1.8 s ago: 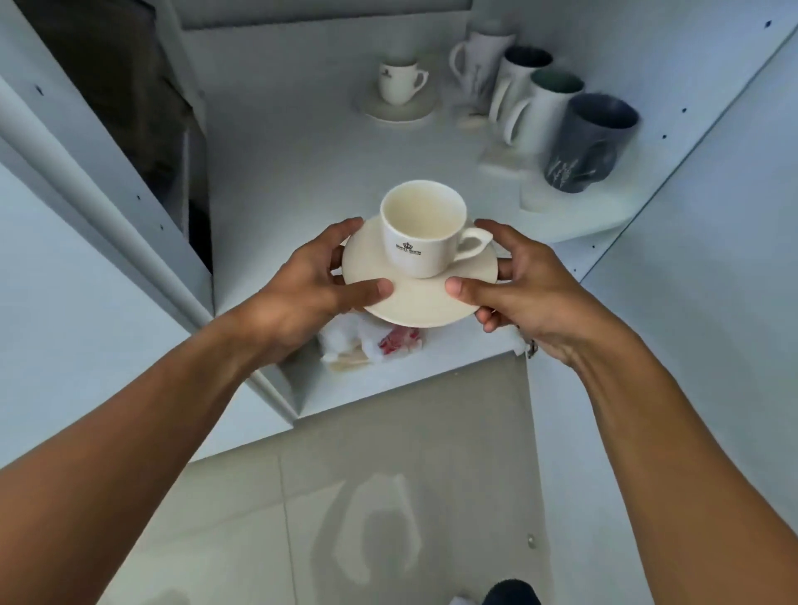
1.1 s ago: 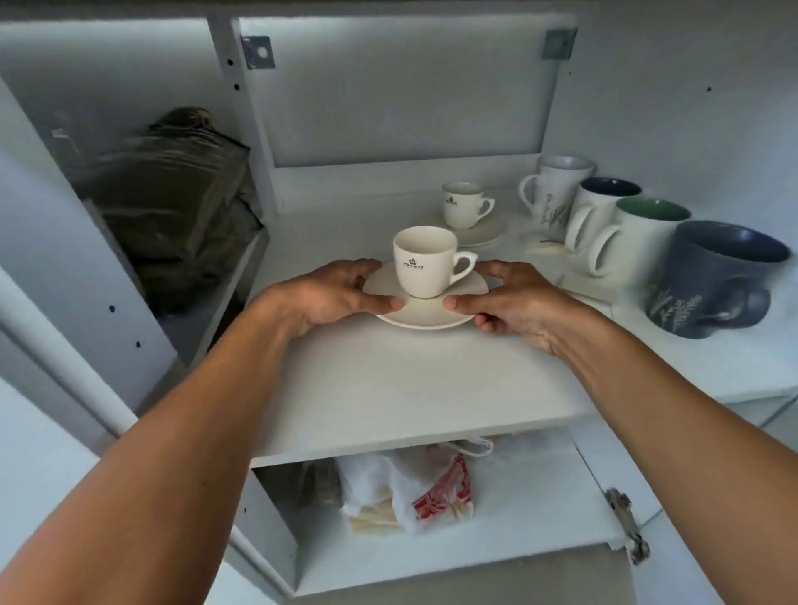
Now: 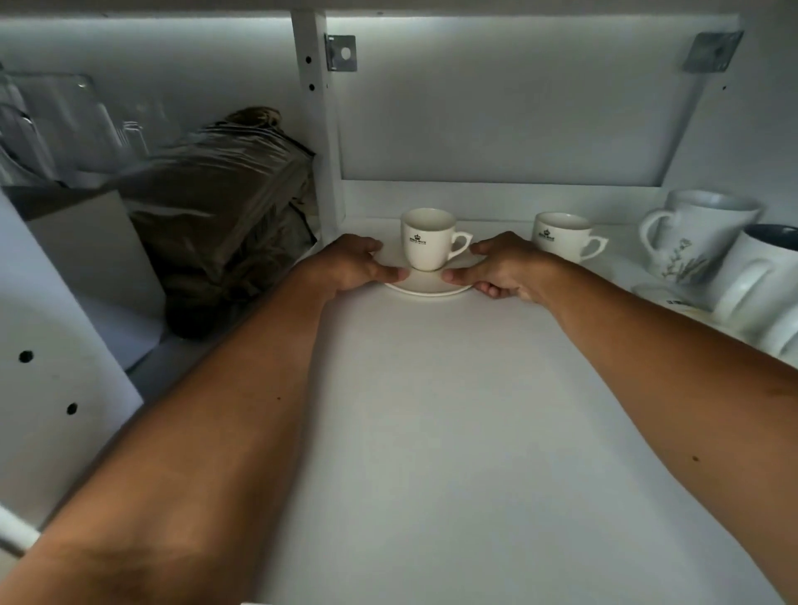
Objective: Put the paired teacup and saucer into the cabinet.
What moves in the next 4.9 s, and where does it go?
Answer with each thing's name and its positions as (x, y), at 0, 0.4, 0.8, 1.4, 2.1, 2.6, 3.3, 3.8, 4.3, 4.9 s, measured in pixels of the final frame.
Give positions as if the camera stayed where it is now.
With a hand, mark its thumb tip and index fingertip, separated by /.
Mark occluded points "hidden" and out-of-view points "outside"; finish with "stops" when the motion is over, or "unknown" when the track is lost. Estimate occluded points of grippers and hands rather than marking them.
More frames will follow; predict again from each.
left hand: (410, 274)/(381, 246) (412, 267)/(383, 246) (416, 259)/(382, 255) (435, 317)/(391, 263) unknown
right hand: (440, 282)/(470, 247) (443, 276)/(472, 247) (450, 267)/(478, 260) (479, 337)/(503, 277) unknown

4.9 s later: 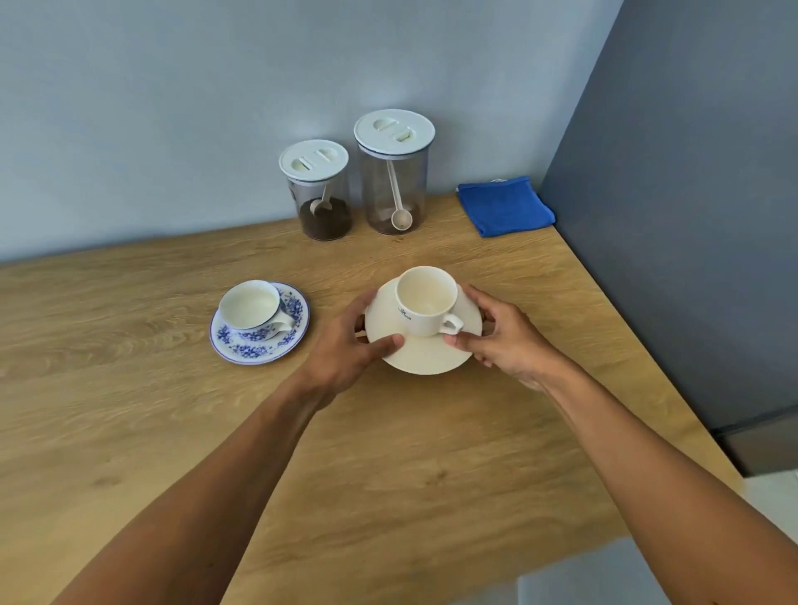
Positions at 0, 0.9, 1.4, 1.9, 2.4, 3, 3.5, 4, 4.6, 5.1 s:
cream teacup and saucer with logo: (425, 317) outside outside (441, 601) (445, 474) (444, 431) (446, 427) (444, 426) (448, 465) (448, 465)
left hand: (403, 340)/(382, 285) outside outside outside/(408, 555) (432, 487)/(426, 459) (434, 445)/(428, 410) (435, 441)/(426, 400) (426, 428)/(422, 412) (421, 495)/(407, 450) outside/(424, 566)
right hand: (445, 339)/(463, 282) outside/(519, 593) outside outside/(474, 554) (454, 489)/(467, 446) (451, 447)/(471, 411) (449, 442)/(468, 406) (453, 432)/(468, 402) (453, 483)/(467, 449) outside/(496, 563)

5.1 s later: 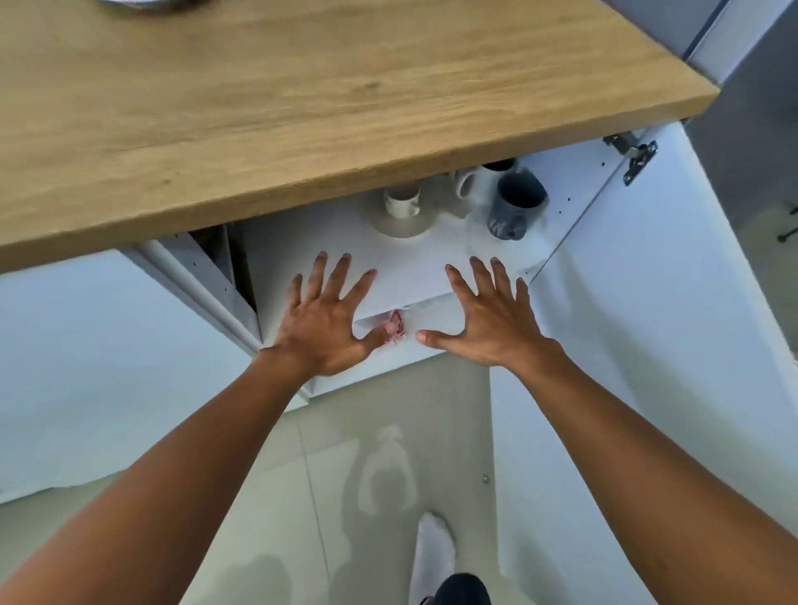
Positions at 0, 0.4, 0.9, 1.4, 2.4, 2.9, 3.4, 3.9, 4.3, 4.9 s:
blue floral teacup and saucer: (147, 2) (147, 2) (147, 2) (147, 2) outside outside (356, 41) (398, 219) (409, 315) (373, 273)
left hand: (393, 322)/(372, 266) (386, 435)/(360, 319) (283, 149)/(243, 54) outside outside outside (320, 68)/outside (352, 257)/(349, 165) (382, 339)/(368, 280) (361, 295)/(355, 270)
right hand: (420, 334)/(451, 265) (471, 460)/(511, 306) (377, 158)/(422, 31) outside outside outside (407, 49)/outside (440, 265)/(466, 158) (433, 351)/(451, 279) (392, 292)/(392, 253)

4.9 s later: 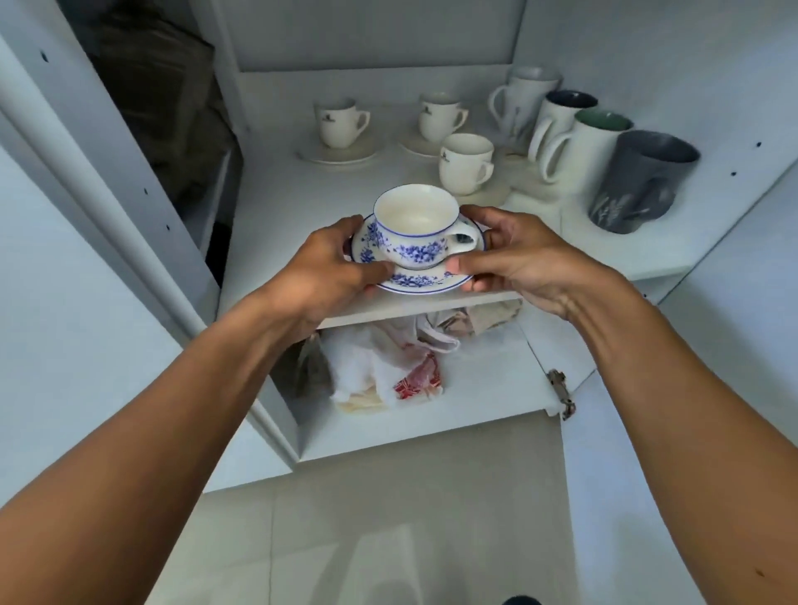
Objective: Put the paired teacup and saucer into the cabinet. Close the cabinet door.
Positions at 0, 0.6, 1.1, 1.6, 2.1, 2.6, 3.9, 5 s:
blue floral teacup and saucer: (416, 240) (358, 196) (350, 182) (351, 181) (350, 180) (350, 180) (350, 180) hidden
white cabinet door: (711, 399) (711, 399) (711, 399) (711, 399) (711, 399) (711, 399) (758, 479) (595, 346)
left hand: (393, 270)/(388, 232) (346, 223)/(328, 200) (332, 206)/(325, 187) (333, 203)/(323, 182) (328, 218)/(286, 175) (339, 242)/(294, 200) unknown
right hand: (447, 269)/(449, 217) (383, 221)/(386, 204) (367, 206)/(378, 190) (372, 201)/(397, 171) (388, 224)/(407, 187) (408, 244)/(455, 180) unknown

